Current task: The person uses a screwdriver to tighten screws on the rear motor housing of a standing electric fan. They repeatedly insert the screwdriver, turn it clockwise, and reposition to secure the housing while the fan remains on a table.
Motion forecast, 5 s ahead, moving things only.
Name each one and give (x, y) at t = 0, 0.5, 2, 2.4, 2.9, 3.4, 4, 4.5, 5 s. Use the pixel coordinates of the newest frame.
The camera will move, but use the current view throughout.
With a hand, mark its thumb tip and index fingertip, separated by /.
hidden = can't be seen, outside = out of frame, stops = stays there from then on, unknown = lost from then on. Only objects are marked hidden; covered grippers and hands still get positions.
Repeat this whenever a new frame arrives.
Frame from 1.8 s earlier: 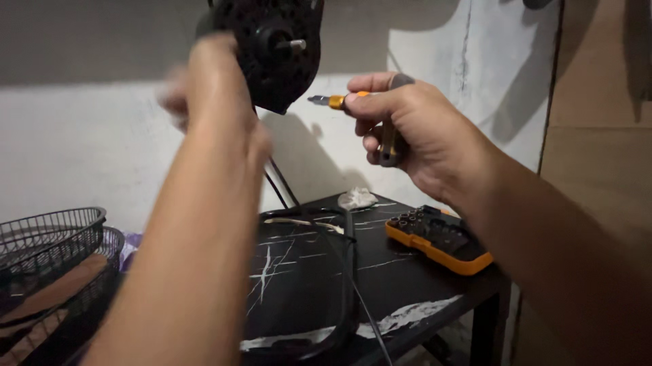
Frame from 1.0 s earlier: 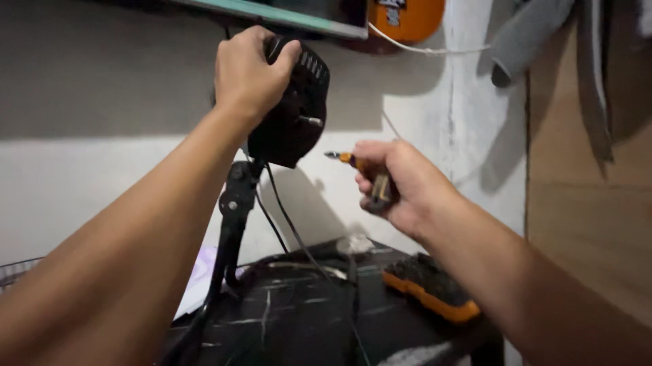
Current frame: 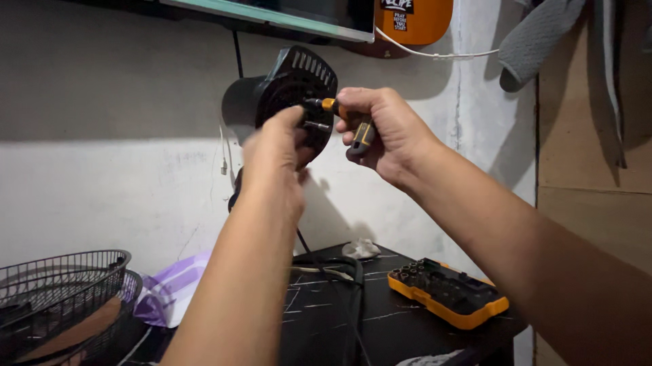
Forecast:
left hand: (296, 106)/(297, 119) (323, 92)/(327, 119) (322, 79)/(327, 102) (318, 84)/(323, 108) (332, 84)/(336, 109) (335, 83)/(335, 107) (321, 76)/(330, 103) (319, 82)/(333, 101) (319, 89)/(330, 95)

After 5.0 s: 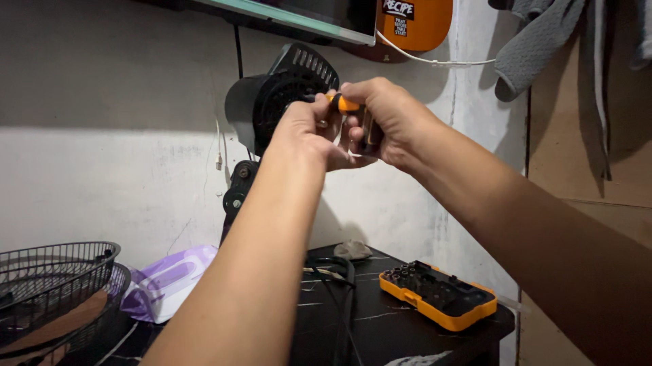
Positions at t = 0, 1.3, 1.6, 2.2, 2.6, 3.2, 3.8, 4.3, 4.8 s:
orange and gray T-handle screwdriver: (354, 108) (350, 103) (344, 99) (350, 102) (346, 103) (357, 99) (354, 103) (355, 87) (346, 84)
left hand: (322, 90)/(333, 97) (325, 83)/(335, 95) (318, 76)/(328, 89) (320, 94)/(320, 83) (317, 85)/(322, 86) (328, 88)/(337, 87) (325, 80)/(331, 92) stops
right hand: (347, 88)/(346, 100) (346, 83)/(348, 98) (332, 108)/(341, 83) (357, 102)/(360, 115) (343, 98)/(351, 97) (383, 86)/(382, 97) (372, 97)/(380, 74) (386, 71)/(385, 94) (375, 63)/(374, 78)

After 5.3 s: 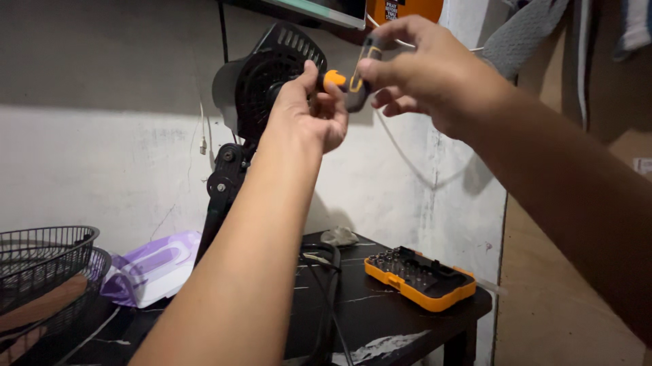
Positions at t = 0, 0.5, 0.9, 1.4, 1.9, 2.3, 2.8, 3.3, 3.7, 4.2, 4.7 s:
left hand: (308, 61)/(315, 80) (305, 60)/(308, 75) (305, 61)/(313, 73) (313, 62)/(314, 85) (310, 79)/(320, 53) (304, 73)/(320, 79) (319, 76)/(330, 74) (318, 69)/(337, 77) (318, 72)/(333, 82) (312, 74)/(325, 81) (310, 75)/(319, 72)
right hand: (368, 66)/(376, 46) (353, 65)/(358, 69) (360, 51)/(358, 74) (377, 45)/(363, 77) (358, 57)/(361, 80) (350, 93)/(341, 68) (369, 91)/(363, 66) (378, 103)/(375, 74) (366, 98)/(365, 70) (356, 104)/(352, 79) (356, 94)/(351, 69)

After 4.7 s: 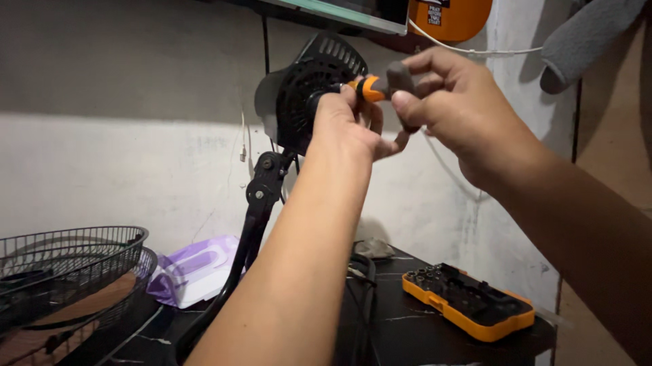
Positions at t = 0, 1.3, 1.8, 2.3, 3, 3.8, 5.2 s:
orange and gray T-handle screwdriver: (381, 89) (378, 90) (379, 87) (376, 75) (380, 95) (380, 91) (376, 115)
right hand: (398, 104)/(393, 79) (396, 81)/(393, 78) (408, 66)/(411, 62) (402, 82)/(400, 50) (404, 77)/(411, 69) (406, 110)/(378, 77) (400, 101)/(406, 91)

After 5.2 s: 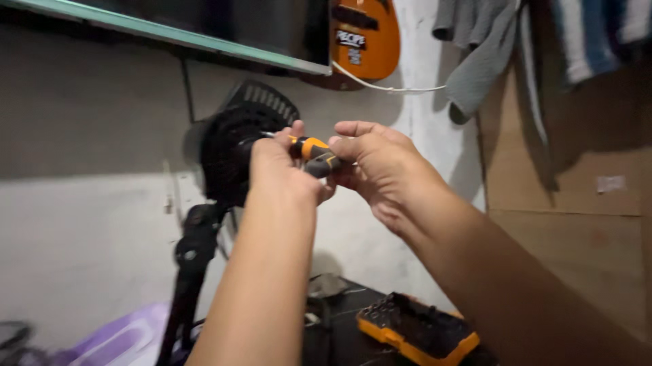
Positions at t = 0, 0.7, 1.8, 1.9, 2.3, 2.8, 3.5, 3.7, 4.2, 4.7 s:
orange and gray T-handle screwdriver: (315, 154) (324, 130) (335, 128) (335, 131) (331, 132) (334, 130) (334, 131) (335, 129) (336, 134) (327, 140)
left hand: (286, 130)/(297, 124) (290, 117)/(303, 131) (306, 113)/(314, 124) (310, 119)/(312, 122) (300, 123)/(306, 128) (303, 121)/(305, 127) (298, 121)/(302, 131) (300, 126)/(300, 126) (301, 123)/(301, 120) (295, 124)/(300, 131)
right hand: (337, 141)/(342, 129) (329, 135)/(329, 105) (342, 150)/(328, 124) (342, 155)/(330, 117) (334, 145)/(337, 119) (348, 151)/(326, 122) (342, 152)/(325, 119) (344, 151)/(326, 119) (338, 156)/(323, 123) (330, 161)/(311, 131)

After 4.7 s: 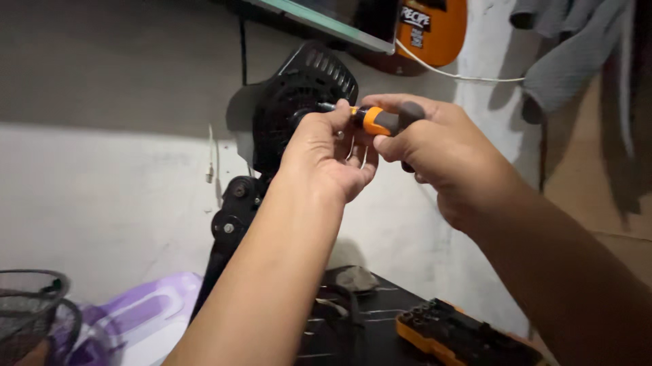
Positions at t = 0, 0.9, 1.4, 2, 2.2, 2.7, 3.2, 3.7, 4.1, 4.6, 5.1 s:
orange and gray T-handle screwdriver: (382, 121) (380, 123) (373, 113) (357, 122) (352, 131) (343, 131) (348, 137) (351, 128) (361, 125) (369, 118) (336, 131)
left hand: (344, 99)/(349, 108) (320, 103)/(351, 122) (322, 107)/(343, 129) (330, 93)/(335, 118) (317, 96)/(323, 104) (309, 102)/(319, 104) (319, 106)/(322, 106) (335, 102)/(338, 130) (333, 109)/(338, 127) (333, 105)/(343, 121) (302, 103)/(312, 117)
right hand: (385, 148)/(364, 108) (387, 121)/(384, 129) (373, 122)/(368, 136) (344, 145)/(335, 131) (351, 136)/(344, 117) (360, 142)/(358, 109) (343, 150)/(344, 106) (335, 141)/(330, 104) (344, 145)/(336, 106) (364, 148)/(349, 107) (337, 152)/(324, 117)

